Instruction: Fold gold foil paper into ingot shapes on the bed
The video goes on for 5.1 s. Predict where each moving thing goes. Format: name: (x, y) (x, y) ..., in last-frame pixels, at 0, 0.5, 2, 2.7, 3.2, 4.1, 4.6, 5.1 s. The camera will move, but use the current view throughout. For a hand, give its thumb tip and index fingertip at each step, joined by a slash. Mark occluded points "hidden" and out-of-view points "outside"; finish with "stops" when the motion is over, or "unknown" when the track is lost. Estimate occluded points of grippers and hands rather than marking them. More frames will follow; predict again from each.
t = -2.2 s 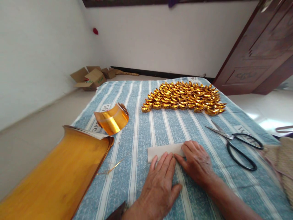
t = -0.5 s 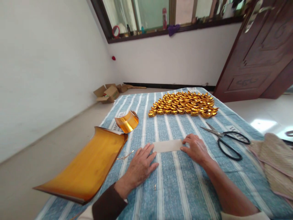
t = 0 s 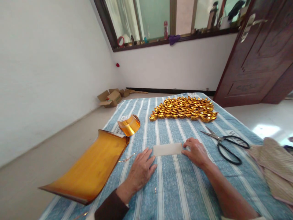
small gold foil sheet with white back: (168, 149) (169, 149) (171, 142) (171, 143) (172, 153) (175, 153) (172, 152) (172, 148)
left hand: (154, 164)/(155, 158) (152, 160)/(157, 156) (162, 150)/(164, 140) (160, 150)/(161, 153) (162, 144)/(160, 148) (162, 151)/(166, 145) (173, 167)/(173, 153) (168, 155)/(170, 155)
right hand: (184, 151)/(183, 149) (184, 150)/(183, 148) (178, 142)/(181, 134) (183, 146)/(184, 147) (182, 143)/(185, 146) (185, 143)/(184, 142) (175, 164)/(174, 157) (178, 156)/(176, 159)

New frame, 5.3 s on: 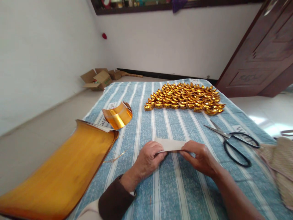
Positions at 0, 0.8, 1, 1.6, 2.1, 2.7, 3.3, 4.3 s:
left hand: (166, 152)/(167, 155) (179, 172)/(177, 154) (179, 172)/(177, 153) (178, 172)/(176, 152) stops
right hand: (181, 152)/(179, 155) (181, 147)/(180, 146) (181, 145)/(181, 146) (181, 144)/(183, 147) (180, 145)/(182, 148) (180, 146)/(182, 149) (178, 148)/(182, 148) (178, 149)/(181, 145)

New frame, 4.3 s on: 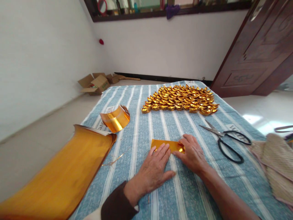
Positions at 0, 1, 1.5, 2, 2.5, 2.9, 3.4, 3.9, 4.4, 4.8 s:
left hand: (175, 174)/(172, 151) (152, 164)/(158, 155) (151, 163)/(156, 155) (149, 163)/(154, 155) (158, 160)/(163, 155) (158, 159)/(163, 153) (163, 153)/(164, 153) (162, 152)/(163, 151) (162, 152)/(163, 154) (169, 156)/(167, 157)
right hand: (175, 150)/(178, 145) (185, 153)/(183, 146) (186, 152)/(184, 143) (187, 151)/(185, 143) (187, 150)/(186, 140) (191, 147)/(189, 139) (171, 154)/(172, 157) (171, 150)/(172, 155) (169, 150)/(171, 155) (171, 152)/(173, 158)

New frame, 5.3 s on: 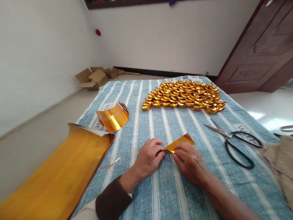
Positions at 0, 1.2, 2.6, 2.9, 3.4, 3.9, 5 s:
left hand: (164, 151)/(165, 154) (164, 148)/(161, 152) (164, 149)/(161, 152) (164, 148)/(161, 152) (161, 148)/(159, 152) (161, 148)/(160, 152) (172, 170)/(171, 156)
right hand: (174, 153)/(175, 160) (174, 151)/(174, 158) (172, 152)/(172, 156) stops

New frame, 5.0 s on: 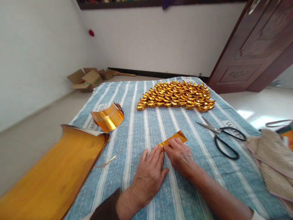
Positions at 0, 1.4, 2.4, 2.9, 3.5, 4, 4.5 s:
small gold foil sheet with white back: (173, 140) (173, 142) (173, 143) (173, 144) (170, 148) (164, 151) (161, 150)
left hand: (166, 166)/(165, 153) (169, 166)/(167, 152) (169, 168)/(165, 152) (168, 166)/(165, 151) (160, 150)/(161, 146) (161, 145)/(165, 141) (159, 143)/(163, 143)
right hand: (166, 149)/(166, 152) (167, 156)/(164, 152) (176, 160)/(170, 155) (180, 159)/(176, 159) (180, 144)/(177, 142) (171, 154)/(169, 158) (170, 144)/(166, 147)

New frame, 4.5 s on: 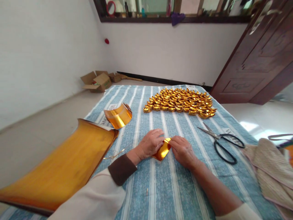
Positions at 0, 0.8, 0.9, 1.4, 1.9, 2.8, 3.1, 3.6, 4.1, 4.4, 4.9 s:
left hand: (162, 143)/(166, 143) (158, 165)/(159, 162) (158, 165)/(158, 161) (156, 153)/(158, 156) (154, 151)/(154, 154) (155, 146)/(155, 151) stops
right hand: (172, 144)/(168, 147) (165, 154)/(167, 152) (165, 153)/(168, 152) (165, 152)/(167, 152) (166, 150)/(167, 152) (166, 151)/(167, 152) (167, 151)/(165, 150) (167, 151)/(159, 147) stops

